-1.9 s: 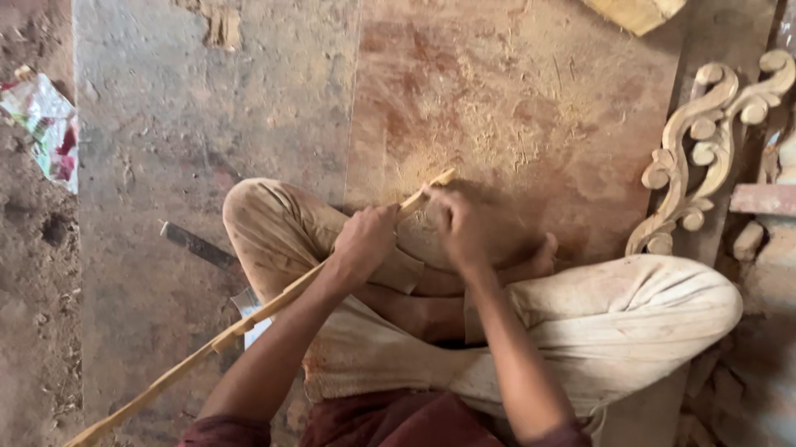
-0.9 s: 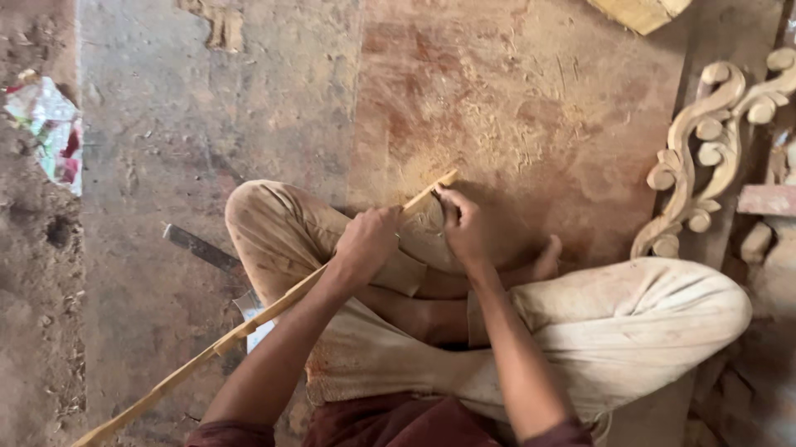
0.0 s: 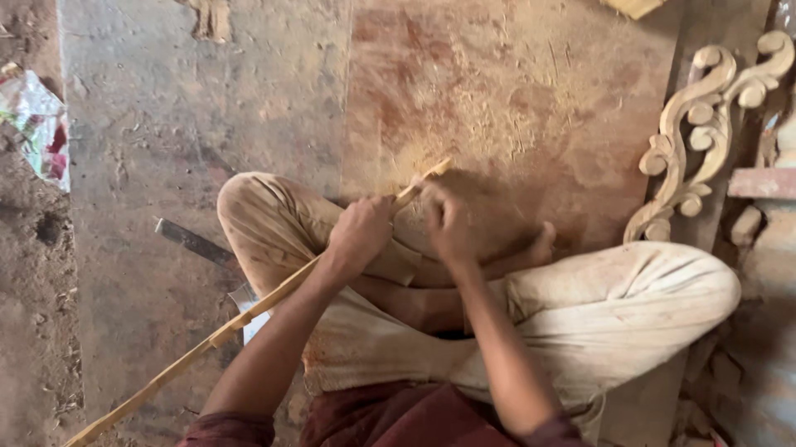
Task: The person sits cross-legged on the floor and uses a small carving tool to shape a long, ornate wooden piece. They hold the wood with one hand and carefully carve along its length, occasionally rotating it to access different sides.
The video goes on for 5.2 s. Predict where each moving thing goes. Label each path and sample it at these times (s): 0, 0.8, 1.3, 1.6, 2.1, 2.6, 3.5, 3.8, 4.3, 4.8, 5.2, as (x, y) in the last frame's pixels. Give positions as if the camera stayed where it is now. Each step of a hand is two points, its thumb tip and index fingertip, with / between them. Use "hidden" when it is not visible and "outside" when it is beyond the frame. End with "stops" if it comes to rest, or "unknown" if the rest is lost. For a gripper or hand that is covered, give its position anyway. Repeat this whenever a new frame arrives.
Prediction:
small folded dark sandpaper: (424, 186) (448, 190) (423, 197) (429, 193) (431, 190) (430, 186) (424, 195) (431, 184) (430, 189) (434, 186) (428, 193)
right hand: (427, 196)/(422, 183) (451, 191)/(445, 176) (429, 198)/(423, 184) (431, 200)/(426, 185) (434, 192)/(426, 179) (432, 191)/(423, 179) (429, 193)/(422, 179) (434, 190)/(425, 180) (436, 195)/(427, 187) (435, 190)/(426, 181) (432, 196)/(424, 194)

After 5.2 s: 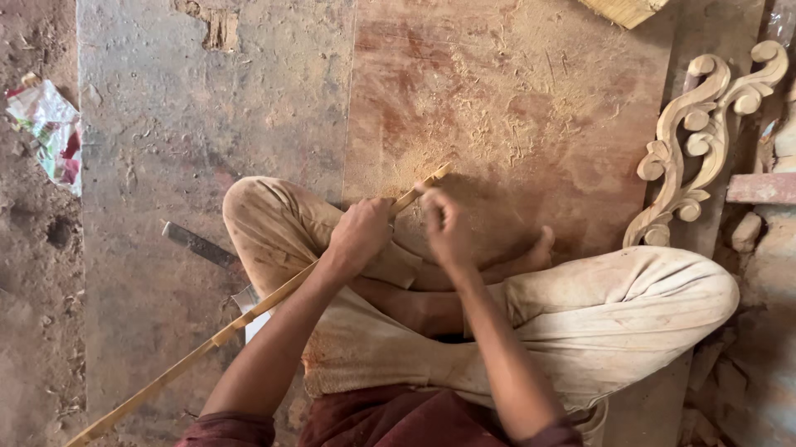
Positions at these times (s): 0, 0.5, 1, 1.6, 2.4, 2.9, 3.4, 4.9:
long carved wooden piece: (275, 297) (275, 297) (270, 296) (345, 274) (369, 294) (371, 295) (376, 290) (377, 289)
small folded dark sandpaper: (424, 192) (426, 190) (423, 190) (444, 192) (423, 209) (421, 192) (417, 173) (411, 206)
left hand: (384, 217)/(387, 212) (384, 215)/(387, 210) (384, 214)/(385, 213) (408, 220)/(402, 221) (388, 190)/(410, 217) (393, 191)/(409, 224) (393, 194)/(414, 219) (397, 184)/(417, 198)
right hand: (428, 195)/(420, 193) (426, 192)/(422, 183) (426, 196)/(421, 186) (449, 190)/(443, 181) (426, 188)/(422, 186) (425, 166)/(425, 170) (419, 165)/(414, 179) (417, 167)/(414, 178)

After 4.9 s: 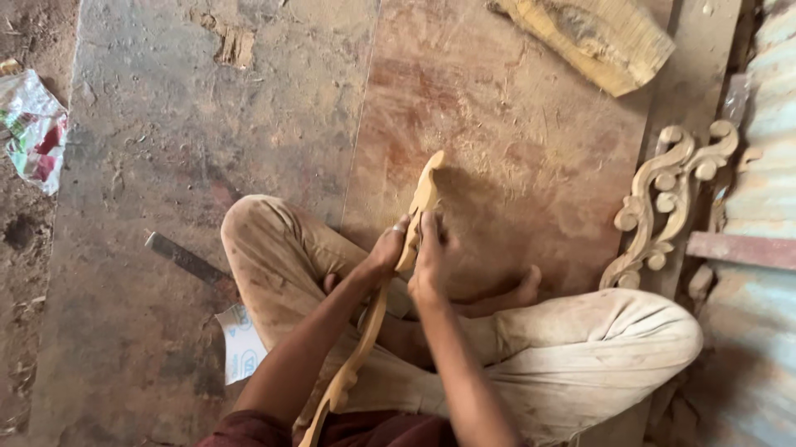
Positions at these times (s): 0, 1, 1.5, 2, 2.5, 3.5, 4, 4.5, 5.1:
long carved wooden piece: (377, 309) (377, 307) (378, 308) (381, 306) (378, 309) (381, 312) (384, 312) (389, 321) (391, 318)
small folded dark sandpaper: (427, 228) (430, 218) (440, 194) (435, 202) (436, 210) (440, 216) (444, 209) (452, 225) (457, 214)
left hand: (403, 208)/(420, 223) (406, 212)/(426, 222) (407, 214)/(421, 232) (408, 214)/(423, 232) (407, 211)/(425, 220) (408, 218)/(424, 229) (411, 220)/(426, 238) (419, 219)/(423, 244) (419, 221)/(419, 251)
right hand: (436, 193)/(431, 203) (439, 196)/(434, 206) (440, 189)/(436, 209) (442, 190)/(434, 212) (443, 197)/(439, 209) (449, 203)/(441, 205) (448, 196)/(436, 197) (461, 199)/(454, 200) (459, 207)/(456, 209)

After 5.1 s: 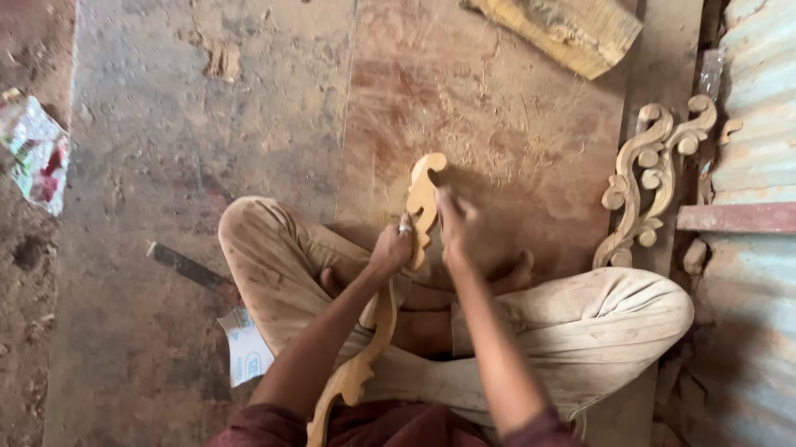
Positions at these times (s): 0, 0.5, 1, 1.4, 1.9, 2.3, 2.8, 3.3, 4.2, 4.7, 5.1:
long carved wooden piece: (386, 313) (386, 311) (376, 309) (368, 309) (368, 310) (371, 314) (367, 311) (369, 301) (371, 314) (386, 320) (380, 323)
small folded dark sandpaper: (442, 206) (442, 212) (456, 232) (441, 194) (431, 198) (423, 219) (424, 218) (438, 176) (451, 219) (442, 243) (445, 244)
left hand: (406, 216)/(409, 246) (406, 212)/(406, 237) (398, 213)/(413, 231) (394, 212)/(403, 235) (396, 216)/(408, 231) (395, 212)/(408, 225) (397, 215)/(408, 233) (398, 216)/(409, 234) (396, 211)/(410, 231) (407, 217)/(405, 212) (423, 223)/(423, 215)
right hand: (442, 198)/(440, 201) (435, 203)/(435, 200) (449, 232)/(452, 232) (431, 196)/(434, 188) (415, 200)/(423, 201) (408, 204)/(418, 200) (406, 208)/(415, 203) (422, 192)/(428, 195) (440, 219)/(448, 220) (424, 246)/(438, 227) (427, 249)/(442, 226)

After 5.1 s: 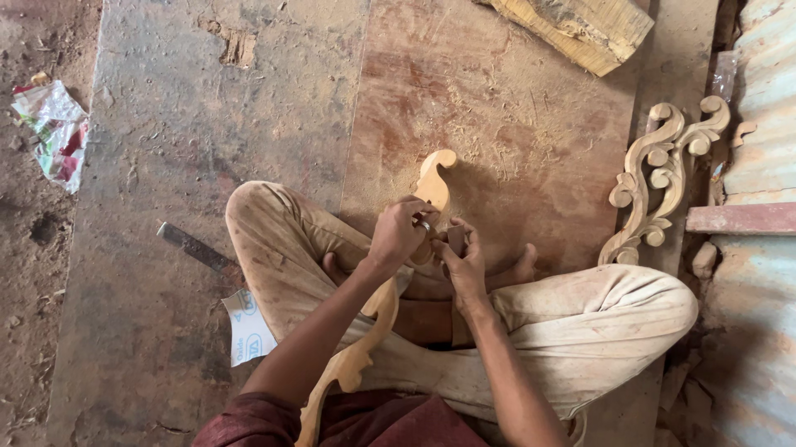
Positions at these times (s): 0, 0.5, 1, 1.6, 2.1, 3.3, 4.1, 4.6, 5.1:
long carved wooden piece: (386, 313) (381, 316) (385, 315) (390, 307) (391, 274) (401, 263) stops
small folded dark sandpaper: (455, 238) (445, 246) (448, 243) (448, 235) (446, 217) (459, 204) stops
left hand: (433, 215)/(434, 208) (420, 219)/(420, 219) (429, 238)/(424, 218) (421, 208)/(417, 203) (432, 207)/(431, 206) (430, 196)/(428, 200) stops
right hand: (436, 242)/(452, 221) (425, 250)/(445, 220) (428, 247)/(446, 220) (430, 244)/(447, 215) (441, 211)/(449, 195) (444, 199)/(446, 185) (447, 196)/(453, 187) stops

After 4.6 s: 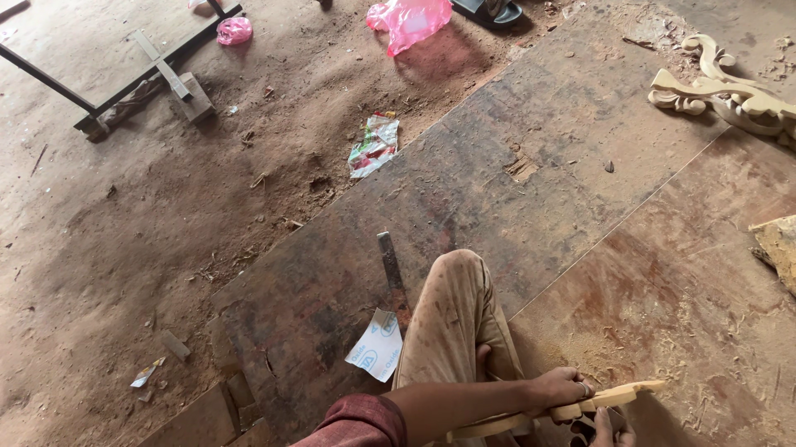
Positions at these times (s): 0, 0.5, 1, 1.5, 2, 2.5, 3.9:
small folded dark sandpaper: (614, 421) (613, 421) (614, 421) (615, 421) (615, 419) (619, 422) (641, 409)
left hand: (594, 389)/(586, 392) (594, 389)/(587, 393) (595, 389)/(587, 392) (596, 389)/(588, 392) (597, 389)/(590, 392) (595, 389)/(588, 392) (596, 394)/(586, 426)
right hand: (603, 406)/(614, 404) (605, 405)/(614, 410) (605, 406)/(613, 408) (606, 406)/(614, 407) (606, 409)/(610, 407) (613, 410)/(610, 405) (644, 404)/(637, 402)

